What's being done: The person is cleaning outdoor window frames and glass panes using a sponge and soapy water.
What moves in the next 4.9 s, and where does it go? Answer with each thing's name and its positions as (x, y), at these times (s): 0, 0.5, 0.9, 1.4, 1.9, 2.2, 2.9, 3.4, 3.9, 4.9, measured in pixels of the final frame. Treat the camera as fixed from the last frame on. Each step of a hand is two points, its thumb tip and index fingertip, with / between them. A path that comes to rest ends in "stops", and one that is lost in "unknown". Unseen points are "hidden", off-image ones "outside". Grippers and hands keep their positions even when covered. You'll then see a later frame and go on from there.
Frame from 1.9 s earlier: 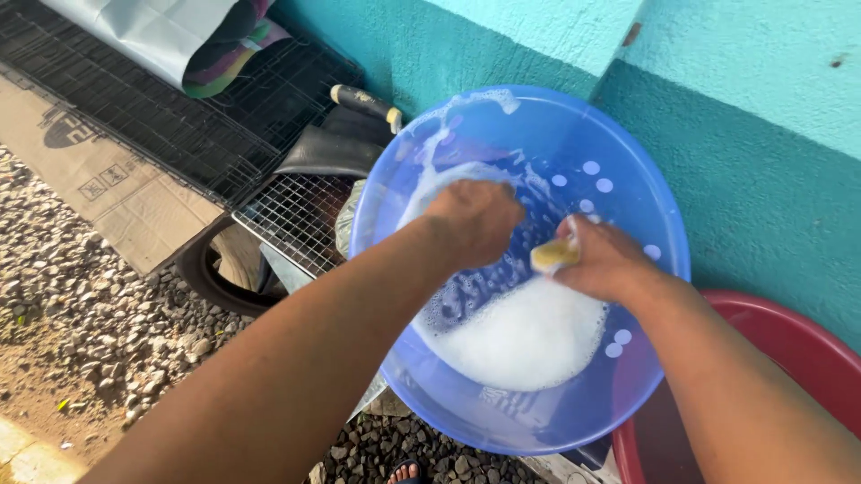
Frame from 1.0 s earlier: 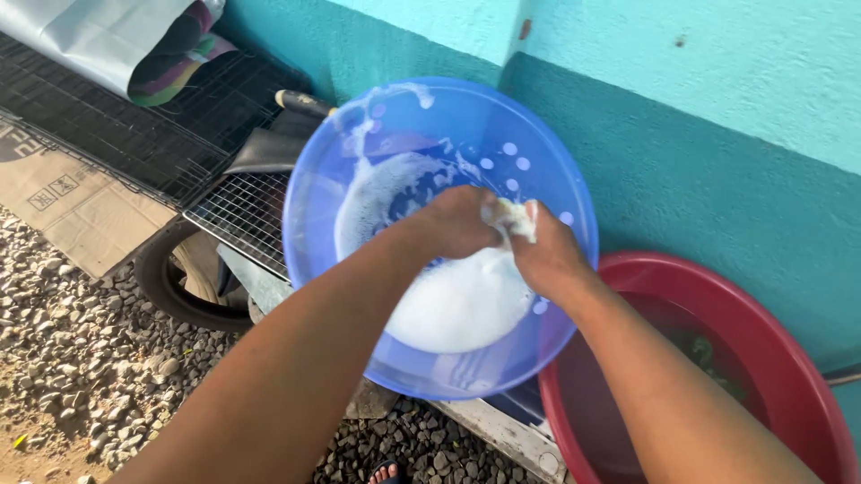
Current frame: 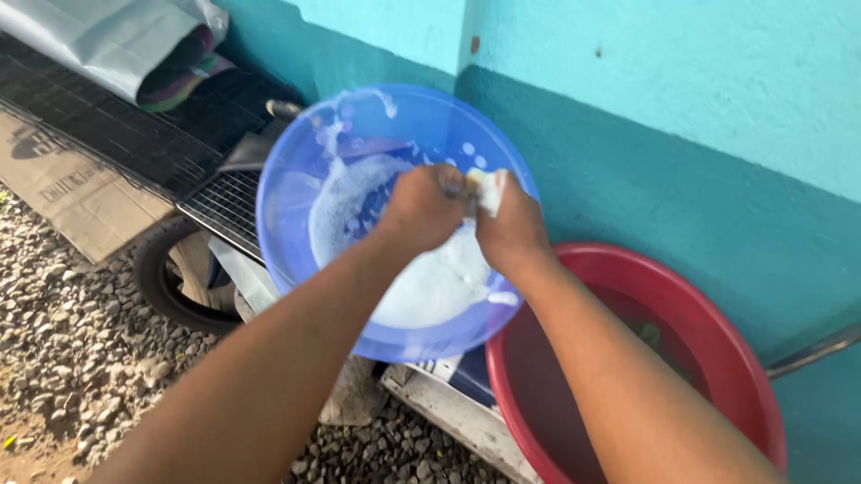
yellow sponge: (483, 192) (476, 188) (465, 185) (476, 184) (508, 195) (569, 241) outside outside outside outside
left hand: (466, 199)/(465, 188) (455, 171)/(458, 178) (445, 169)/(448, 184) (458, 175)/(461, 177) (498, 188)/(493, 188) (575, 198)/(561, 216) outside outside outside outside
right hand: (484, 193)/(493, 182) (470, 204)/(480, 181) (458, 204)/(472, 187) (466, 193)/(482, 179) (484, 197)/(493, 188) (574, 221)/(558, 224) outside outside outside outside

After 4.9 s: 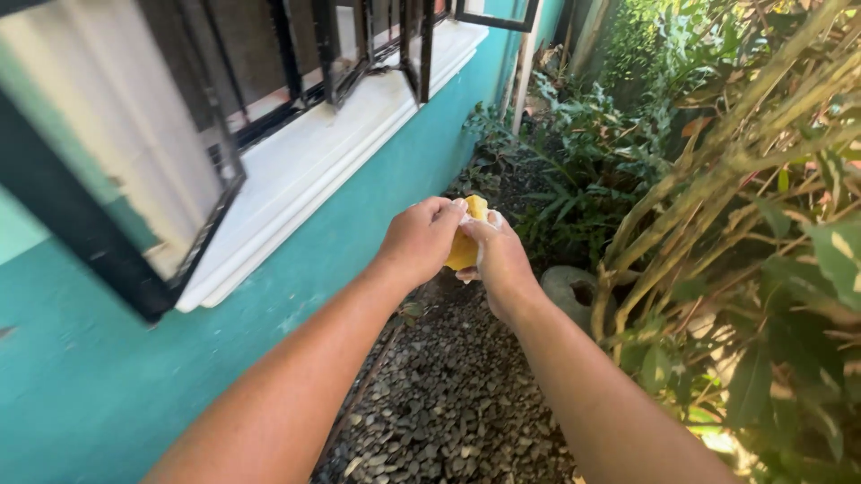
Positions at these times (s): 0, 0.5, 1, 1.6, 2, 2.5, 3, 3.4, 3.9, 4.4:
yellow sponge: (468, 234) (560, 172) (586, 100) (572, 25) (554, 2) outside outside outside outside outside
black-framed glass casement window panel: (495, 11) (495, 11) (495, 11) (495, 11) (495, 11) (495, 11) (495, 11) (495, 11) (495, 11) outside
left hand: (460, 201)/(455, 209) (556, 146)/(540, 156) (582, 74)/(568, 87) (565, 13)/(553, 24) outside/(535, 3) outside outside outside outside outside
right hand: (470, 219)/(462, 218) (564, 161)/(553, 163) (590, 89)/(579, 91) (571, 26)/(562, 26) (551, 7)/(547, 10) outside outside outside outside outside

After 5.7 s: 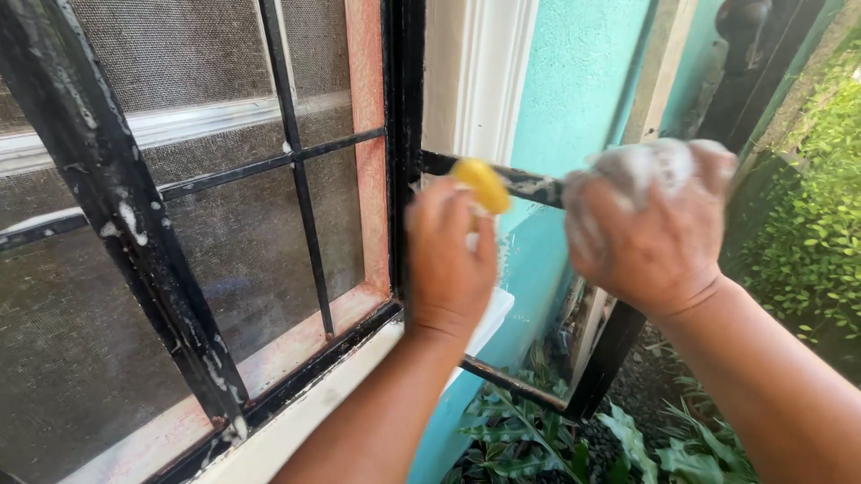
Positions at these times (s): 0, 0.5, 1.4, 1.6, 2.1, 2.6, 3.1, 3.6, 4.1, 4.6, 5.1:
yellow sponge: (478, 187) (607, 182) (565, 180) (580, 184) (662, 185) (558, 186) (480, 203) (585, 185) (549, 203) (449, 256) (465, 227)
black-framed glass casement window panel: (545, 194) (584, 183) (562, 178) (561, 176) (537, 179) (500, 178) (513, 181) (500, 161) (496, 157) (503, 168) (502, 162)
left hand: (480, 216)/(471, 199) (593, 215)/(620, 181) (560, 215)/(569, 190) (578, 214)/(586, 188) (644, 212)/(661, 179) (549, 227)/(561, 198) (431, 182)/(391, 150) (430, 171)/(398, 168) (427, 171)/(385, 167) (437, 179)/(403, 174) (437, 177)/(400, 172)
right hand: (572, 198)/(575, 193) (664, 182)/(669, 172) (667, 168)/(669, 165) (665, 165)/(671, 162) (664, 173)/(666, 155) (563, 206)/(563, 187) (490, 235)/(506, 200) (565, 200)/(586, 189) (536, 229)/(545, 213) (467, 279)/(467, 259) (485, 251)/(489, 226)

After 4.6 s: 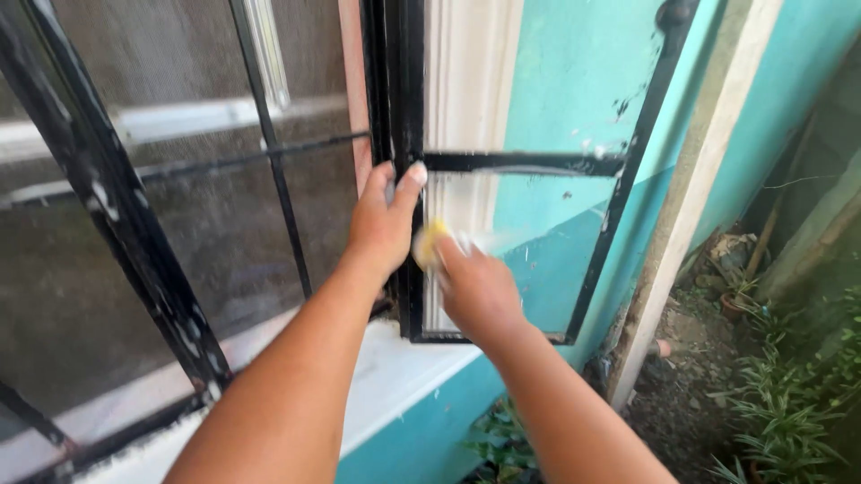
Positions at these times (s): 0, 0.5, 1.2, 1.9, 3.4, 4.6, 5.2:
yellow sponge: (433, 245) (451, 218) (438, 210) (495, 182) (552, 235) (457, 280) (450, 202)
black-framed glass casement window panel: (521, 165) (519, 159) (517, 156) (516, 159) (511, 163) (501, 161) (518, 163)
left hand: (419, 171)/(398, 165) (418, 168)/(395, 163) (414, 166)/(392, 158) (416, 168)/(396, 159) (410, 209)/(387, 195) (405, 207)/(384, 198) (442, 236)/(430, 203)
right hand: (449, 268)/(450, 249) (469, 242)/(476, 219) (454, 236)/(457, 219) (487, 210)/(506, 190) (551, 253)/(561, 244) (469, 294)/(473, 277) (469, 234)/(460, 201)

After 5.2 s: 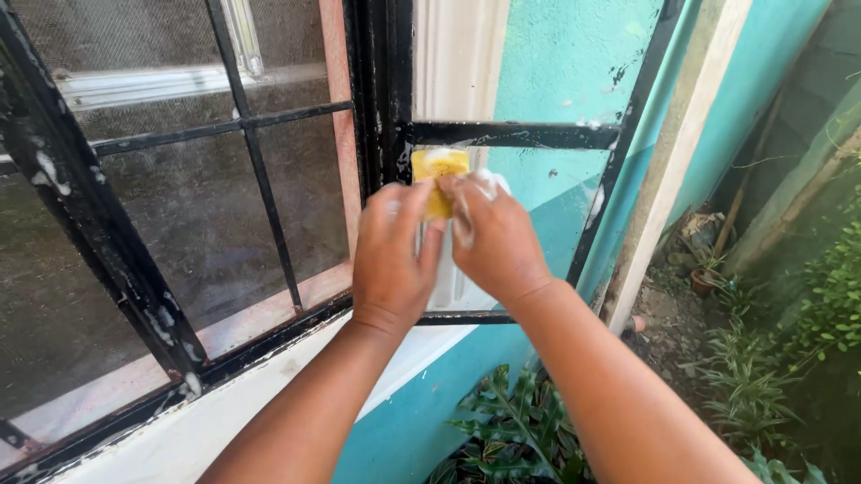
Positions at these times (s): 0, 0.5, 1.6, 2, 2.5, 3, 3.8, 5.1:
yellow sponge: (439, 179) (416, 178) (386, 199) (387, 107) (394, 149) (386, 210) (380, 254) (398, 293)
left hand: (431, 214)/(417, 180) (411, 181)/(411, 161) (395, 216)/(370, 183) (383, 143)/(368, 111) (394, 176)/(386, 145) (386, 226)/(387, 198) (382, 273)/(382, 248) (400, 307)/(394, 287)
right hand: (458, 214)/(450, 178) (508, 165)/(529, 124) (501, 164)/(530, 126) (501, 165)/(537, 128) (506, 179)/(544, 134) (423, 209)/(427, 136) (415, 222)/(455, 124) (437, 232)/(466, 130)

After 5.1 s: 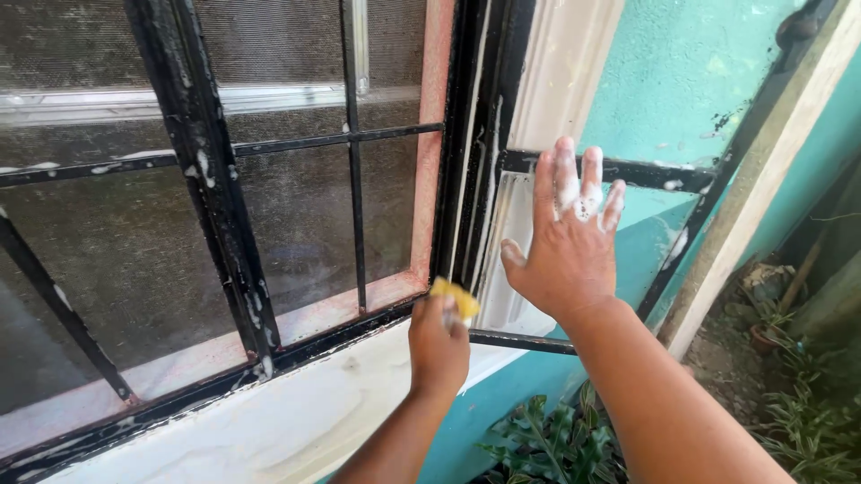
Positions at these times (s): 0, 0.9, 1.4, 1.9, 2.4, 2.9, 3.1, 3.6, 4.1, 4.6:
yellow sponge: (453, 300) (450, 300) (448, 310) (452, 283) (447, 251) (449, 263) (456, 249) (457, 249) (475, 332) (592, 305)
black-framed glass casement window panel: (605, 171) (599, 175) (605, 181) (595, 179) (585, 176) (597, 169) (601, 166) (602, 163) (583, 175) (590, 172)
left hand: (454, 314)/(451, 294) (447, 310)/(446, 294) (449, 323)/(445, 307) (453, 306)/(448, 285) (447, 276)/(444, 259) (448, 280)/(447, 263) (454, 274)/(451, 255) (459, 274)/(456, 258) (466, 336)/(473, 329) (463, 288)/(436, 265)
right hand: (506, 245)/(553, 151) (513, 259)/(550, 158) (512, 260)/(545, 164) (490, 327)/(497, 257) (495, 373)/(485, 304) (500, 376)/(487, 310) (500, 377)/(489, 312) (502, 378)/(491, 311) (475, 358)/(484, 318) (573, 325)/(591, 300)

